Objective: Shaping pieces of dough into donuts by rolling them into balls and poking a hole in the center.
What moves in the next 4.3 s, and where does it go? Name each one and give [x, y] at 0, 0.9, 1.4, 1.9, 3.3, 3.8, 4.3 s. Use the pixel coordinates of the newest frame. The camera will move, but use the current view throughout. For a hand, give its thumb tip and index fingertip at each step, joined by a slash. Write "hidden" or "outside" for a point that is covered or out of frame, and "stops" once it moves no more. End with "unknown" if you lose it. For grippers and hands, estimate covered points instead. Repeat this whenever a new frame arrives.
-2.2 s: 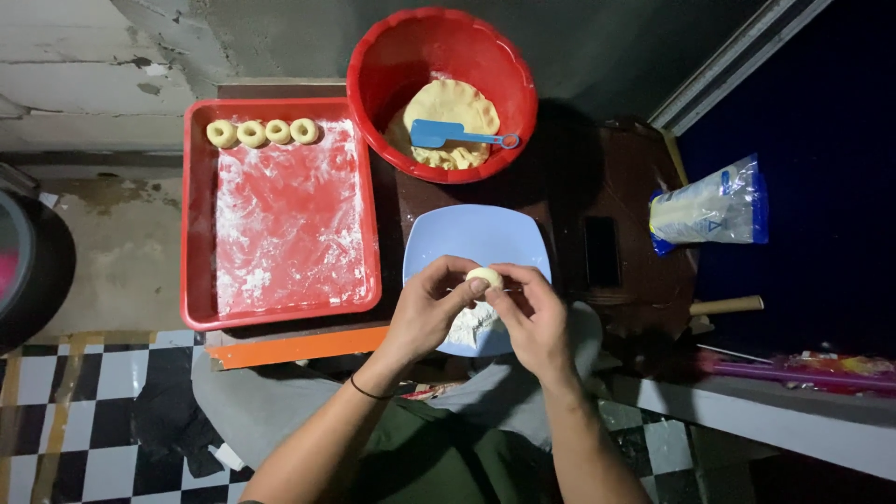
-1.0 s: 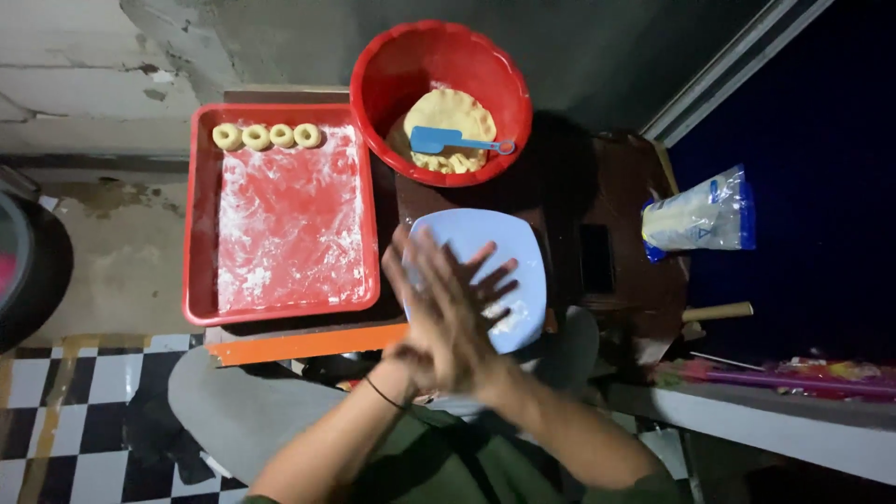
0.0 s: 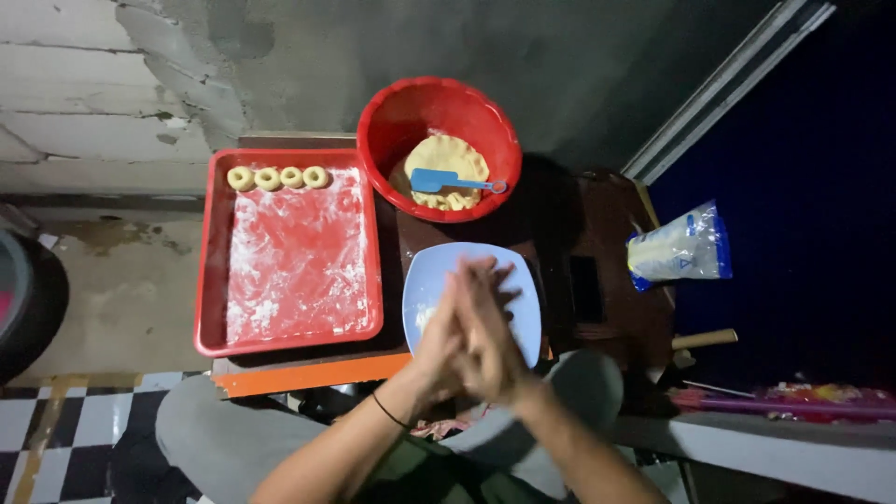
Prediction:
small dough ball: hidden [459, 316] hidden hidden [345, 272] [425, 279] [459, 288]
left hand: [456, 271]/[491, 249] [451, 270]/[490, 266] [443, 298]/[454, 256] [470, 286]/[499, 291] [338, 239]/[351, 239] [397, 251]/[433, 247] [426, 257]/[475, 256]
right hand: [434, 377]/[437, 279] [437, 314]/[444, 260] [439, 303]/[444, 259] [450, 286]/[458, 239] [479, 374]/[471, 355] [501, 337]/[493, 316] [481, 321]/[463, 297]

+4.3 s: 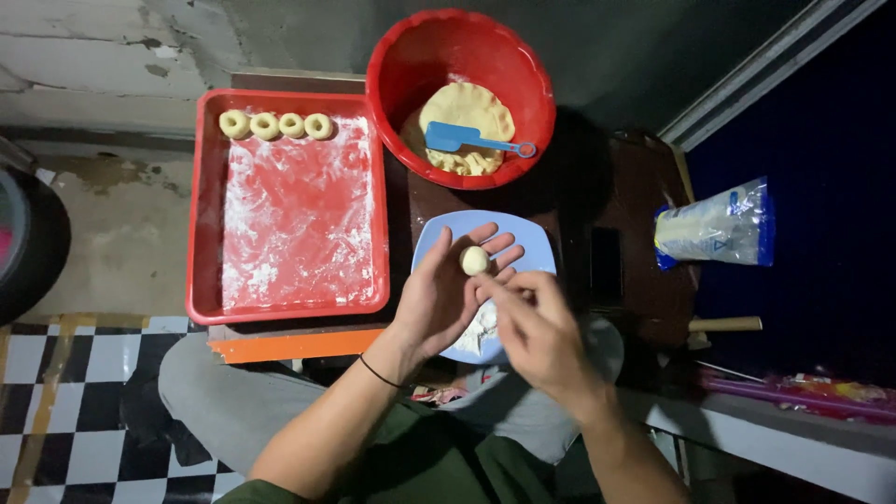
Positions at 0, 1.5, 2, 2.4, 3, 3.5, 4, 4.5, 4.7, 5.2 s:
left hand: [440, 225]/[494, 226] [450, 234]/[501, 236] [465, 244]/[504, 243] stops
right hand: [497, 299]/[479, 272] [472, 286]/[480, 269] [491, 272]/[493, 265] [491, 273]/[492, 266] [487, 272]/[490, 268] [493, 275]/[495, 269] [508, 280]/[506, 272] [506, 286]/[497, 271] [505, 288]/[495, 272] [495, 289]/[486, 272]

